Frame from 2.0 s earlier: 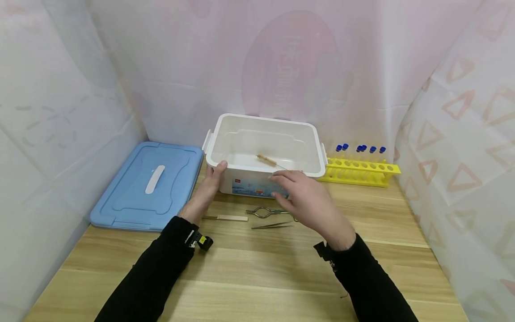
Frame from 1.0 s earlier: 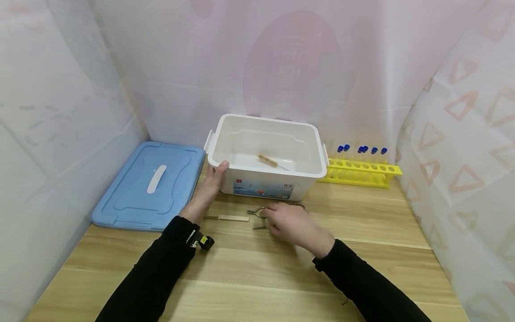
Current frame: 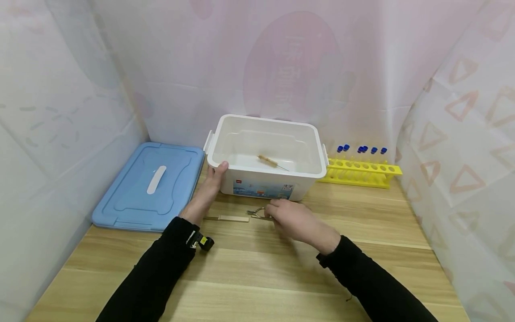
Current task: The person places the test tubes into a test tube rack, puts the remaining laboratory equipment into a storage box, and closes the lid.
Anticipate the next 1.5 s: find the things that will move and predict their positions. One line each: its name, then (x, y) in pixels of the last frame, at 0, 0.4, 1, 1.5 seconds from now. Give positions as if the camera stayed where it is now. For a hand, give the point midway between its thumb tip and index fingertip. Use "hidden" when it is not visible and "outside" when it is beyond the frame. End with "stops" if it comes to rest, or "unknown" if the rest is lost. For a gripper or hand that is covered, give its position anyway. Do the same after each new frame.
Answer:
metal tweezers: (266, 218) (267, 199) (273, 167) (273, 150)
right hand: (263, 218) (266, 203) (269, 169) (269, 154)

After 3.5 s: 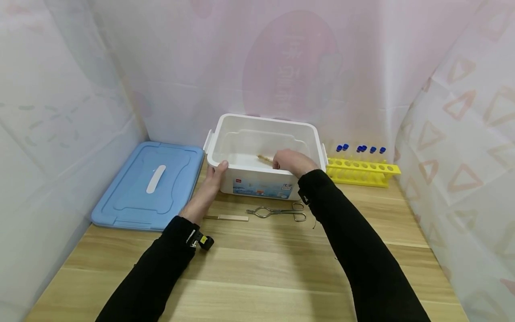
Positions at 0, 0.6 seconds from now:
right hand: (273, 170) (260, 156)

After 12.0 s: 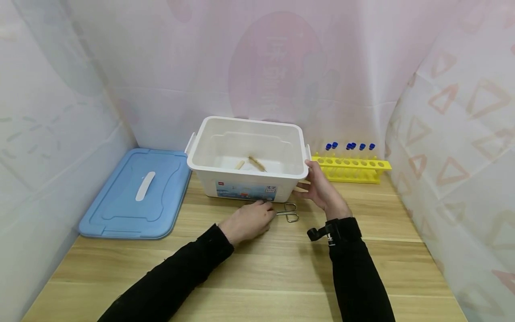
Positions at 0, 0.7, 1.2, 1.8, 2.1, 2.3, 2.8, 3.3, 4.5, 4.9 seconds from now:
metal crucible tongs: (276, 213) (272, 226) (271, 227) (266, 221) (264, 218) (265, 210) (263, 194) (265, 171) (253, 158) (250, 158)
left hand: (265, 218) (262, 225) (259, 227) (253, 217) (250, 215) (250, 209) (246, 195) (245, 173) (241, 160) (237, 158)

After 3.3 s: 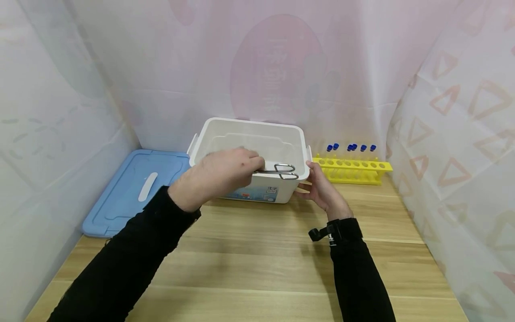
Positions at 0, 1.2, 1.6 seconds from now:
metal crucible tongs: (266, 172) (254, 158) (251, 159)
left hand: (246, 173) (242, 161) (239, 158)

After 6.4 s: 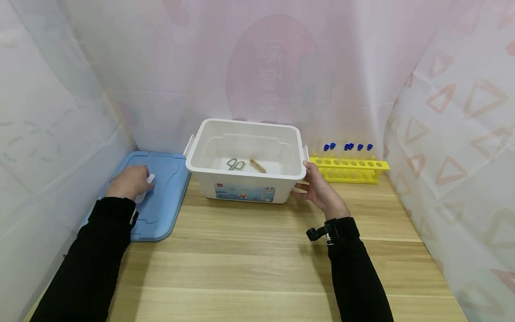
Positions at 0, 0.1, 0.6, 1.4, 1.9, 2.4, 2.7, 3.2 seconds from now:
blue box lid with white handle: (141, 195) (141, 195) (141, 194) (140, 186) (138, 173) (131, 155) (128, 146) (146, 135)
left hand: (142, 182) (141, 183) (139, 188) (140, 178) (137, 165) (131, 151) (129, 141) (143, 129)

